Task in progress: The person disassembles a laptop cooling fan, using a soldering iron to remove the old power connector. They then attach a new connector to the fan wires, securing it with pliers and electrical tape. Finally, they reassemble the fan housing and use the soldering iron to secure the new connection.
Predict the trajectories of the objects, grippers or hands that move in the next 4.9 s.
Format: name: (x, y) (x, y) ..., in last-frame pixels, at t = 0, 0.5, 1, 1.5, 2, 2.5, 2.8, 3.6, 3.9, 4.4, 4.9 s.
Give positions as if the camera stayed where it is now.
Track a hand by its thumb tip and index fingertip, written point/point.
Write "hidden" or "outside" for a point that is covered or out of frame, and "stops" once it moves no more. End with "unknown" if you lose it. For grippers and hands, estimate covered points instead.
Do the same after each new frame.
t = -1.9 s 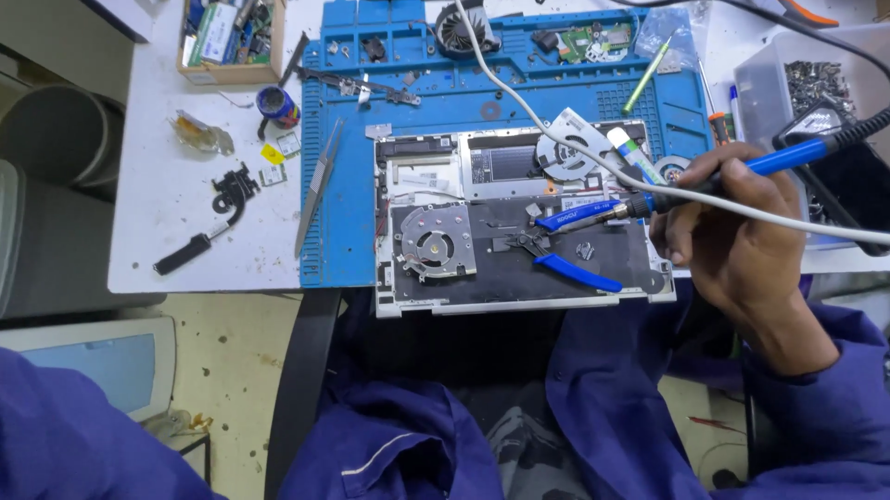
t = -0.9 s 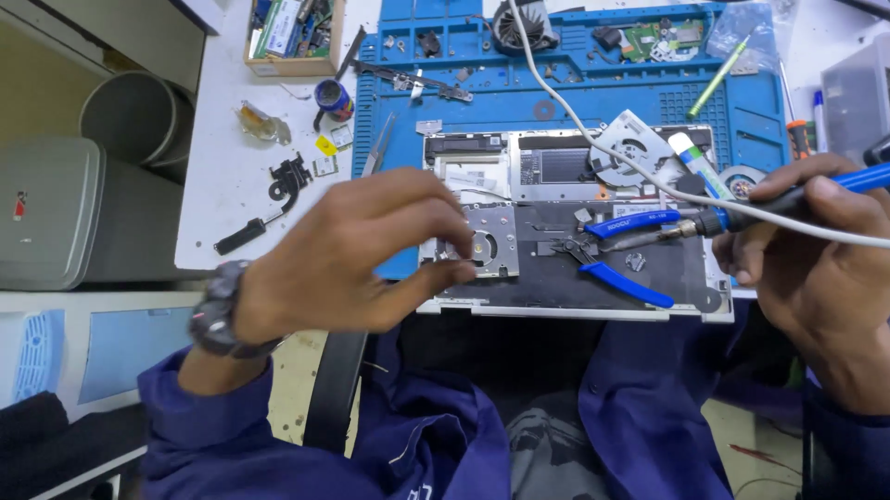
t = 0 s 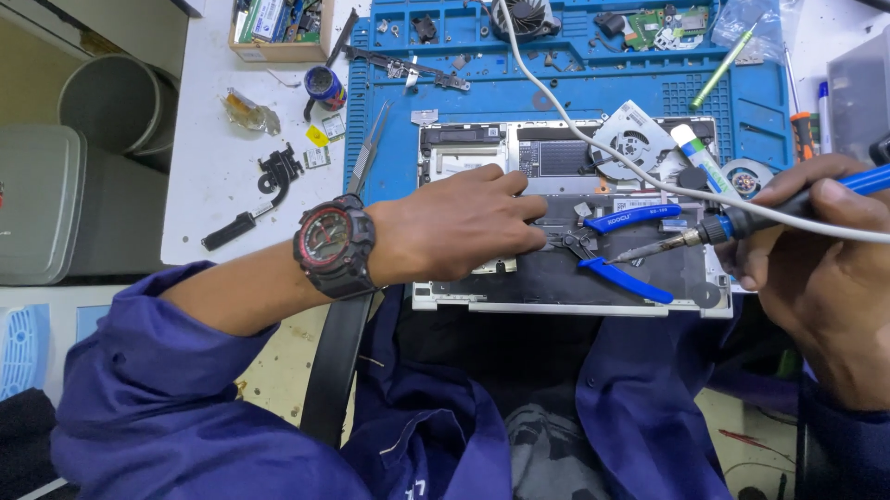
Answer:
blue soldering iron: (786, 208) (790, 211) (788, 209) (756, 216) (730, 225) (632, 266) (622, 256) (617, 259) (612, 244) (606, 237) (609, 234)
black laptop cooling fan with metal plate: (487, 261) (479, 258) (491, 271) (503, 315) (513, 307) (542, 305) (542, 305) (544, 307) (541, 308) (529, 271) (532, 268)
left hand: (485, 229)/(508, 248) (502, 219)/(500, 237) (496, 258)/(496, 239) (493, 289)/(516, 284) (495, 296)/(522, 275) (531, 294)/(534, 293) (526, 293)/(524, 306) (526, 294)/(519, 308) (522, 283)/(511, 304) (494, 247)/(513, 259) (494, 247)/(518, 253)
right hand: (816, 188)/(768, 203) (825, 191)/(770, 203) (830, 184)/(772, 198) (807, 195)/(751, 207) (761, 222)/(708, 219) (569, 296)/(593, 253) (564, 291)/(588, 249) (564, 287)/(590, 254) (565, 279)/(593, 240) (562, 297)/(601, 229) (557, 289)/(598, 227)

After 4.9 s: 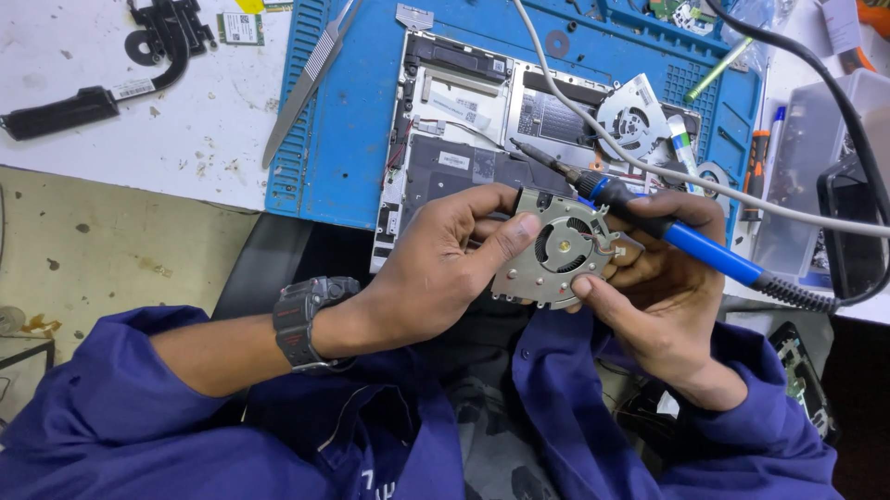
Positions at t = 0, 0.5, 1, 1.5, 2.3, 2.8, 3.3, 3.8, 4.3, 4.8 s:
blue soldering iron: (656, 226) (662, 230) (679, 236) (679, 236) (681, 213) (681, 219) (683, 225) (679, 230) (689, 246) (680, 234)
black laptop cooling fan with metal plate: (559, 250) (565, 256) (571, 260) (567, 261) (579, 251) (581, 253) (577, 256) (573, 257) (577, 272) (570, 267)
left hand: (535, 221)/(551, 230) (541, 232)/(546, 245) (553, 254)/(541, 260) (556, 274)/(561, 236) (555, 281)/(571, 213) (557, 282)/(569, 226) (556, 275)/(568, 226) (569, 297)/(565, 232) (565, 296)/(555, 269) (549, 256)/(510, 286)
right hand: (577, 278)/(644, 216) (585, 281)/(647, 218) (596, 270)/(665, 229) (599, 276)/(663, 226) (609, 256)/(658, 202) (608, 258)/(662, 205) (610, 261)/(680, 205) (606, 266)/(664, 216) (608, 281)/(669, 234) (601, 271)/(652, 227)

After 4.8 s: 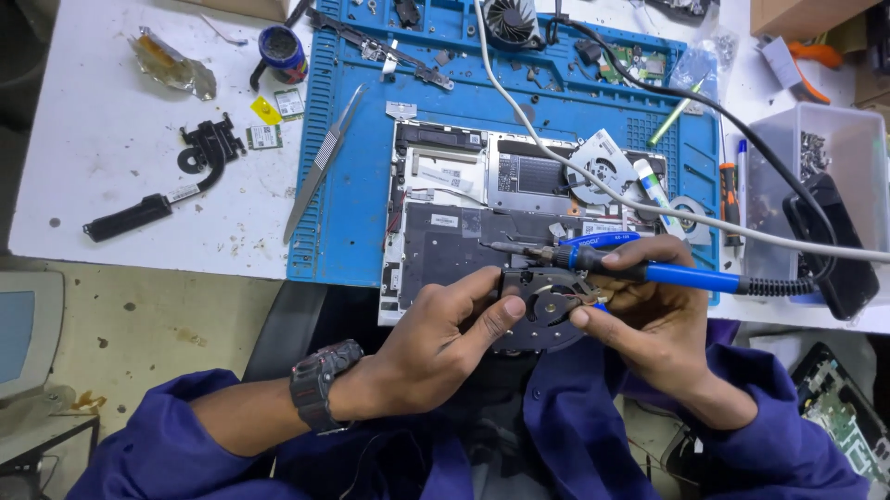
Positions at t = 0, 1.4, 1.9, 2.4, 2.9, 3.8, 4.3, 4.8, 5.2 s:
blue soldering iron: (640, 271) (636, 288) (632, 292) (636, 297) (626, 302) (645, 281) (643, 282) (635, 281) (641, 271)
left hand: (520, 301)/(492, 329) (516, 334)/(519, 324) (518, 331)/(515, 318) (526, 330)/(535, 299) (525, 325)/(524, 301) (530, 327)/(505, 297) (539, 341)/(529, 276) (530, 355)/(567, 314) (535, 352)/(563, 305)
right hand: (577, 310)/(615, 267) (572, 327)/(613, 284) (571, 329)/(609, 291) (575, 334)/(610, 294) (567, 340)/(604, 294) (581, 333)/(620, 273) (581, 321)/(620, 275) (573, 323)/(611, 274) (599, 308)/(617, 267)

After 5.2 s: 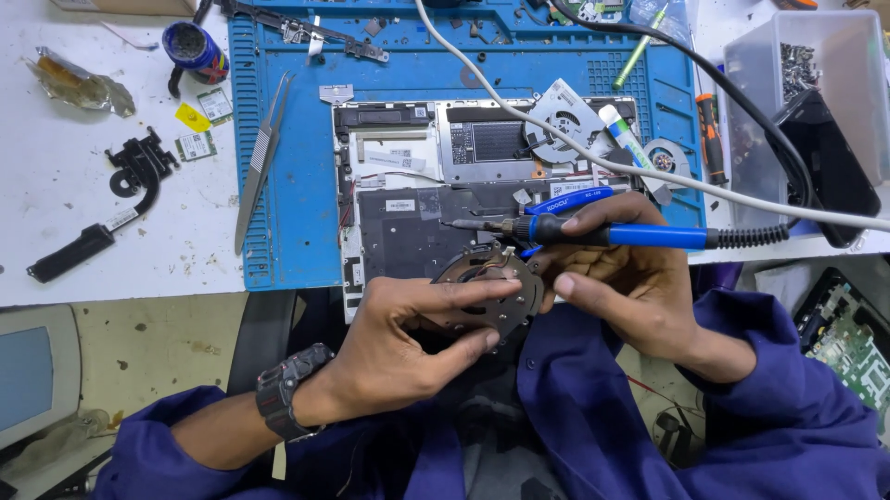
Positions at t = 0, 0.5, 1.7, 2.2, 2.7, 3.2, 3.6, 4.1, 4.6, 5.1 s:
blue soldering iron: (601, 233) (599, 247) (640, 232) (642, 234) (621, 244) (338, 251) (151, 217) (156, 172) (154, 148) (187, 154)
black laptop cooling fan with metal plate: (494, 300) (498, 288) (503, 364) (498, 353) (495, 355) (514, 431) (491, 454) (509, 433) (507, 413) (501, 399)
left hand: (497, 335)/(516, 283) (498, 337)/(528, 302) (467, 385)/(465, 370) (465, 366)/(486, 330) (487, 374)/(495, 349) (468, 442)/(506, 440) (452, 457)/(487, 467) (456, 426)/(496, 449) (452, 402)/(496, 441) (451, 388)/(496, 431)
right hand: (561, 279)/(575, 233) (545, 294)/(578, 244) (631, 265)/(621, 234) (629, 268)/(618, 236) (621, 275)/(580, 241) (325, 285)/(254, 230) (134, 254)/(65, 220) (140, 213)/(76, 164) (228, 186)/(135, 132) (306, 198)/(224, 151)

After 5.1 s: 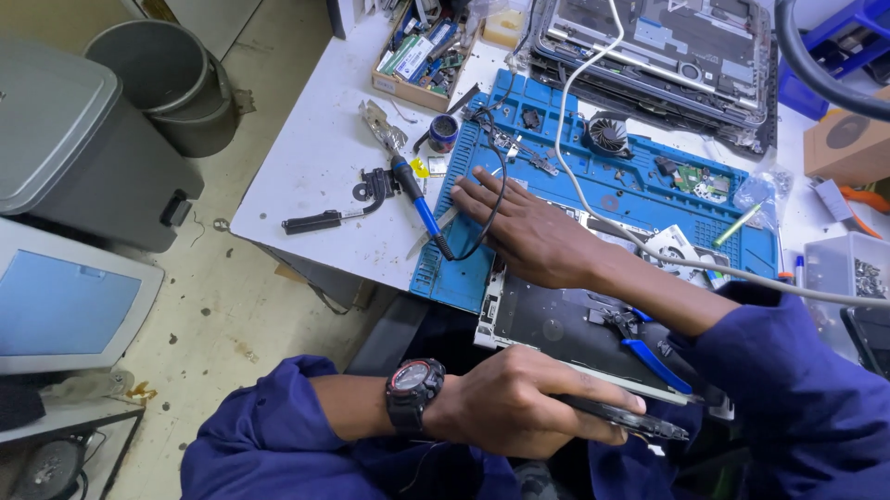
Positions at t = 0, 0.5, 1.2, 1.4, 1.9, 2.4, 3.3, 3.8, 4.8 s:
black laptop cooling fan with metal plate: (626, 418) (628, 378) (685, 373) (675, 369) (664, 351) (657, 341) (654, 338) (651, 352) (657, 358)
left hand: (580, 402)/(619, 440) (604, 389)/(632, 406) (678, 392)/(702, 349) (678, 365)/(681, 311) (660, 353)/(681, 323) (648, 354)/(668, 313) (637, 357)/(656, 320) (648, 356)/(657, 321) (660, 380)/(670, 346)
right hand: (488, 241)/(454, 194) (675, 353)/(629, 310) (701, 379)/(689, 371) (700, 381)/(680, 371) (687, 371)/(677, 345) (630, 365)/(702, 328) (629, 361)/(682, 330) (691, 348)/(671, 333) (691, 347)/(672, 335)

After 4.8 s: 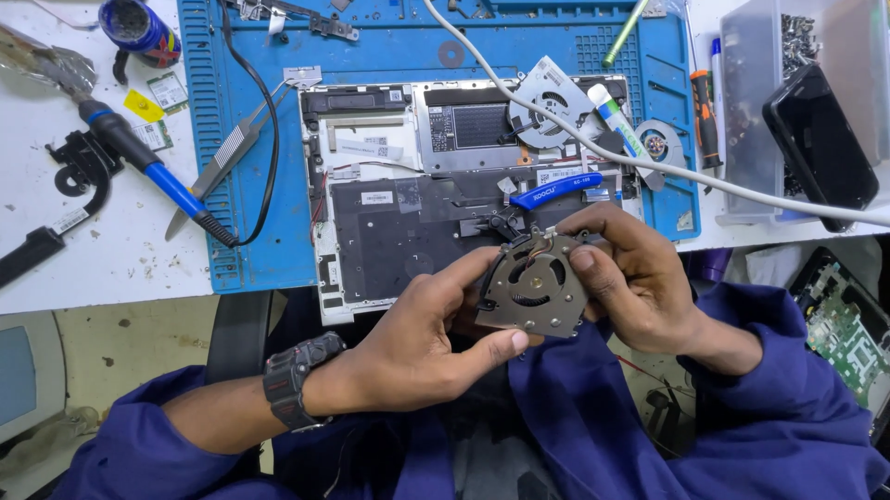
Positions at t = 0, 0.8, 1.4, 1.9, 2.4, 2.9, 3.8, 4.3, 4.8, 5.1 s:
black laptop cooling fan with metal plate: (534, 286) (529, 283) (542, 274) (532, 285) (530, 293) (529, 325) (514, 304) (511, 301) (510, 299) (531, 333)
left hand: (529, 335)/(543, 270) (519, 328)/(529, 333) (544, 340)/(493, 265) (558, 347)/(565, 320) (565, 349)/(575, 319) (555, 370)/(568, 346) (500, 313)/(513, 294) (499, 315)/(491, 293) (486, 325)/(506, 278) (492, 333)/(523, 320)
right hand: (577, 251)/(557, 233) (564, 240)/(536, 237) (581, 235)/(553, 234) (549, 247)/(529, 262) (550, 259)/(530, 275) (551, 278)/(521, 296) (543, 329)/(538, 316) (535, 320)/(536, 301) (539, 321)/(543, 298) (559, 335)/(566, 320)

